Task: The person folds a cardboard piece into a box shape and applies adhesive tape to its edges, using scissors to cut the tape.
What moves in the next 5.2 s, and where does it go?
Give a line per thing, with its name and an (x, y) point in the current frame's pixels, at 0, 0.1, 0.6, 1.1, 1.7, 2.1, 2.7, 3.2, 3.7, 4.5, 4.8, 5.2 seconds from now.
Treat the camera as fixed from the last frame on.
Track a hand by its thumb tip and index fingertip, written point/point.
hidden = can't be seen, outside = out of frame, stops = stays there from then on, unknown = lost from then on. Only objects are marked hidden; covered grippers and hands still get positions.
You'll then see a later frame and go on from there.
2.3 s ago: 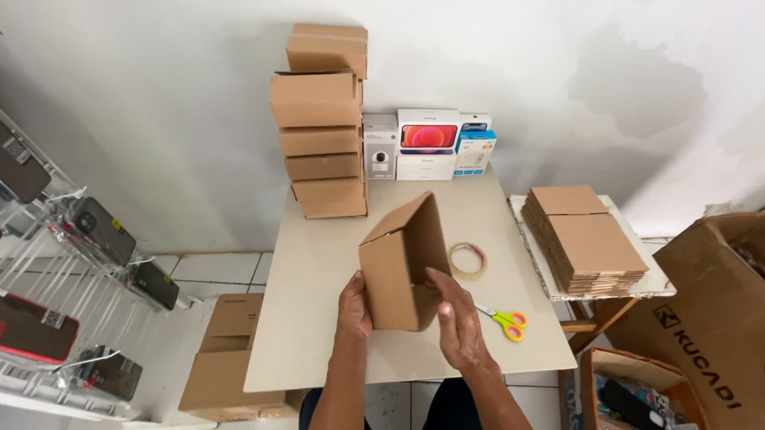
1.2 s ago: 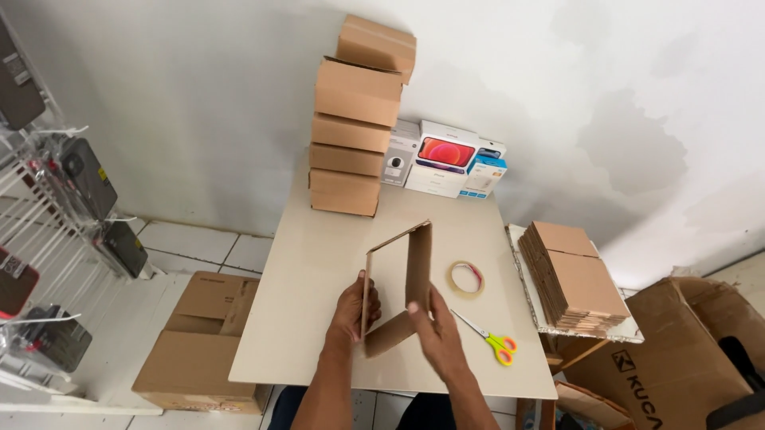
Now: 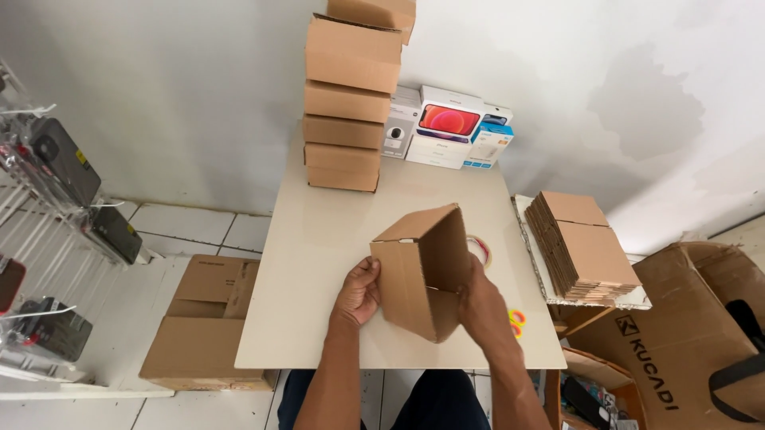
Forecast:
small brown cardboard box: (420, 271) (412, 263) (408, 259) (404, 273) (400, 286) (356, 281) (407, 275) (405, 282) (405, 287) (399, 272) (388, 260) (397, 258)
left hand: (379, 262)/(378, 262) (373, 260)/(373, 259) (362, 259)/(370, 254) (361, 258)/(368, 251) (342, 249)/(350, 255) (334, 258)/(349, 257) (371, 253)/(372, 255) (356, 250)/(363, 249) (357, 249)/(364, 248) (372, 247)/(377, 251) (375, 249)/(385, 254) (376, 250)/(388, 260)
right hand: (471, 291)/(464, 256) (437, 284)/(458, 246) (447, 289)/(457, 265) (452, 298)/(441, 259) (450, 310)/(437, 273) (376, 330)/(386, 299) (448, 281)/(449, 256) (442, 284)/(451, 251) (441, 289)/(451, 257) (405, 272)/(415, 227) (408, 281)/(403, 246) (401, 284)/(417, 266)

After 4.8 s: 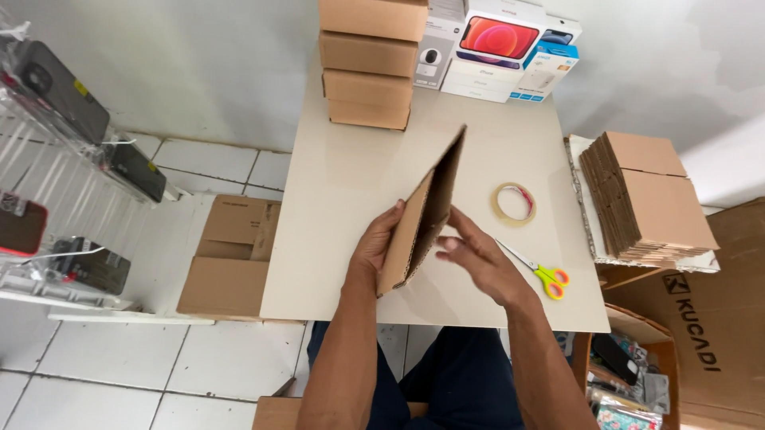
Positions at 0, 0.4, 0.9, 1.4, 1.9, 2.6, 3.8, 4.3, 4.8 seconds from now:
small brown cardboard box: (422, 215) (433, 214) (458, 195) (482, 190) (492, 202) (503, 210) (481, 263) (471, 247) (471, 263)
left hand: (408, 202)/(418, 206) (409, 203)/(422, 214) (447, 208)/(443, 198) (451, 188)/(451, 191) (490, 230)/(480, 217) (489, 212)/(482, 205) (471, 297)/(426, 200) (431, 227)/(413, 199) (417, 207)/(435, 209)
right hand: (446, 243)/(441, 200) (437, 244)/(457, 225) (524, 200)/(516, 218) (513, 229)/(527, 223) (528, 244)/(547, 220) (517, 250)/(527, 242) (455, 266)/(446, 249) (499, 272)/(477, 259) (465, 296)/(461, 263)

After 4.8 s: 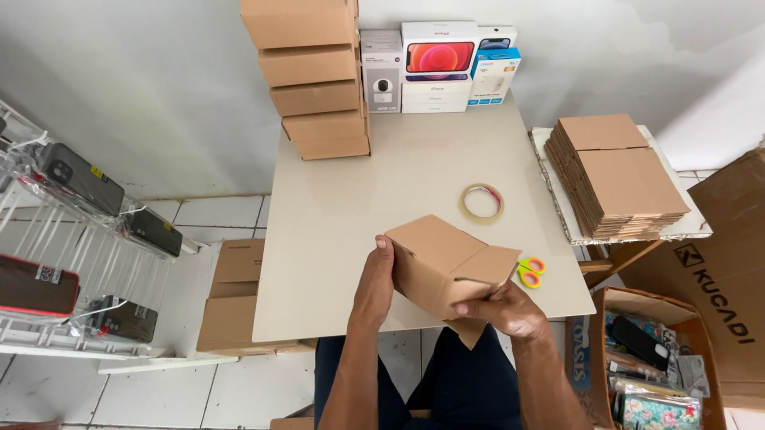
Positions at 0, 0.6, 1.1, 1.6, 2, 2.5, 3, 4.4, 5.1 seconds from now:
small brown cardboard box: (449, 271) (455, 269) (447, 254) (433, 259) (415, 254) (422, 276) (440, 302) (447, 291) (443, 280)
left hand: (379, 228)/(409, 226) (380, 254)/(404, 257) (384, 256)/(389, 273) (387, 245)/(411, 229) (352, 252)/(369, 238) (364, 267)/(390, 243) (374, 273)/(432, 258) (390, 264)/(393, 254) (385, 263)/(384, 242)
right hand: (454, 304)/(443, 273) (459, 325)/(446, 290) (468, 298)/(466, 280) (450, 276)/(443, 264) (433, 298)/(440, 258) (475, 263)/(472, 243) (460, 268)/(454, 256) (474, 251)/(475, 235) (527, 272)/(465, 241)

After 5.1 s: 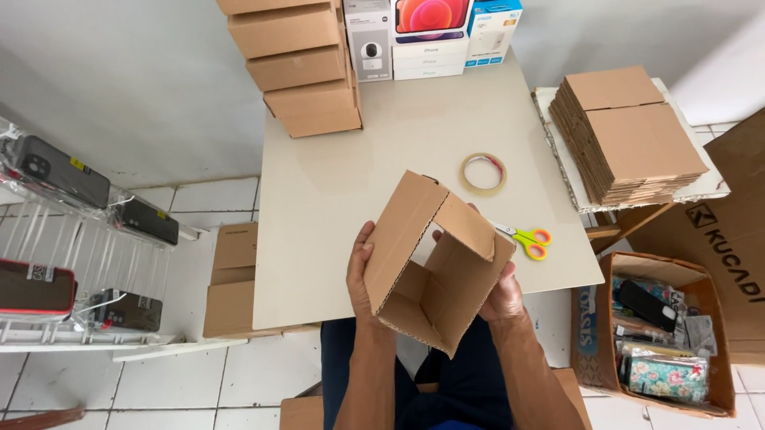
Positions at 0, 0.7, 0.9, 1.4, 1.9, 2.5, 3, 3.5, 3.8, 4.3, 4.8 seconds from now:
small brown cardboard box: (435, 263) (444, 274) (443, 260) (430, 252) (442, 251) (437, 238) (444, 240) (465, 247) (456, 258) (436, 262) (422, 248)
left hand: (373, 248)/(372, 225) (383, 248)/(388, 226) (347, 239)/(366, 226) (380, 242)/(358, 219) (411, 273)/(375, 224) (418, 261)/(385, 224) (430, 266)/(404, 237) (412, 335)/(417, 237) (442, 284)/(424, 233) (438, 272)/(408, 218) (395, 206)/(397, 216)
right hand: (522, 252)/(458, 220) (468, 279)/(441, 221) (450, 252)/(445, 216) (442, 232)/(444, 212) (490, 201)/(461, 193) (493, 260)/(470, 188) (481, 240)/(476, 199) (513, 248)/(489, 191) (495, 243)/(471, 202) (460, 258)/(469, 202) (437, 208)/(424, 184)

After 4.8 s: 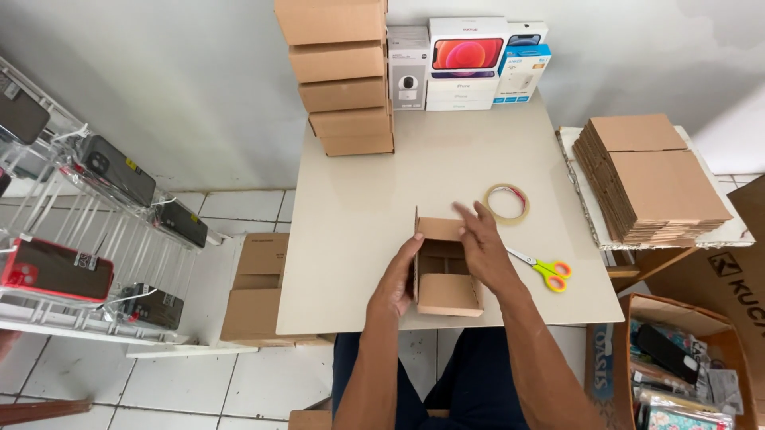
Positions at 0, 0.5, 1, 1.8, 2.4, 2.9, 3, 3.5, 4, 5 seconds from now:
small brown cardboard box: (448, 265) (444, 263) (427, 247) (428, 257) (431, 261) (429, 261) (429, 262) (448, 255) (448, 234) (407, 248)
yellow and orange scissors: (541, 268) (541, 268) (541, 268) (541, 268) (541, 268) (541, 268) (541, 268) (541, 268) (541, 268) (522, 260)
left hand: (429, 222)/(425, 233) (444, 219)/(421, 225) (441, 240)/(405, 222) (436, 255)/(405, 222) (437, 271)/(419, 237) (436, 283)/(414, 241) (437, 284)/(413, 241) (440, 284)/(431, 226) (440, 278)/(419, 218) (414, 258)/(393, 239)
right hand: (464, 229)/(453, 205) (431, 277)/(437, 241) (457, 232)/(463, 230) (423, 270)/(440, 244) (437, 263)/(444, 247) (426, 266)/(434, 249) (425, 265)/(434, 247) (433, 283)/(443, 233) (448, 276)/(492, 197) (531, 275)/(532, 257)

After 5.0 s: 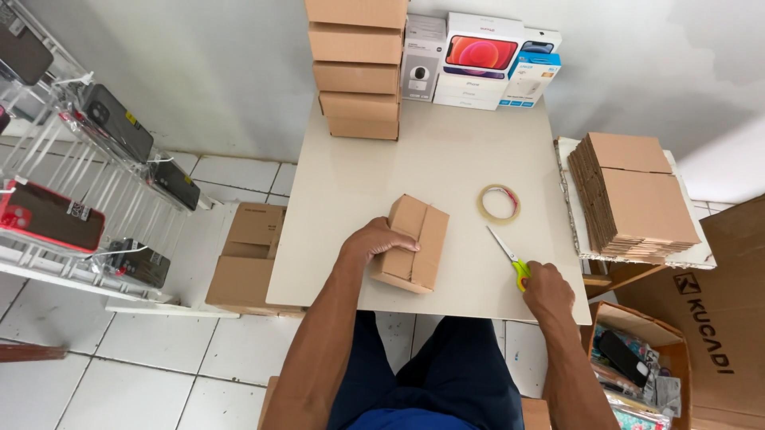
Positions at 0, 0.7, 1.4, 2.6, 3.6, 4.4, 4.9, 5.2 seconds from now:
small brown cardboard box: (411, 244) (412, 250) (413, 252) (412, 243) (438, 218) (458, 224) (464, 237) (468, 247)
yellow and orange scissors: (518, 265) (470, 245) (466, 242) (536, 242) stops
left hand: (420, 255)/(396, 232) (419, 264)/(399, 236) (419, 267)/(401, 239) (422, 257)/(400, 231) (459, 228)/(418, 208) (479, 252)/(437, 204) (478, 266)/(441, 214) (473, 275)/(451, 229)
right hand: (525, 281)/(528, 264) (477, 271)/(478, 246) (479, 261)/(470, 241) (538, 258)/(545, 245) (473, 253)/(490, 229) (495, 249)/(498, 231) (467, 269)/(480, 240) (452, 287)/(474, 249)

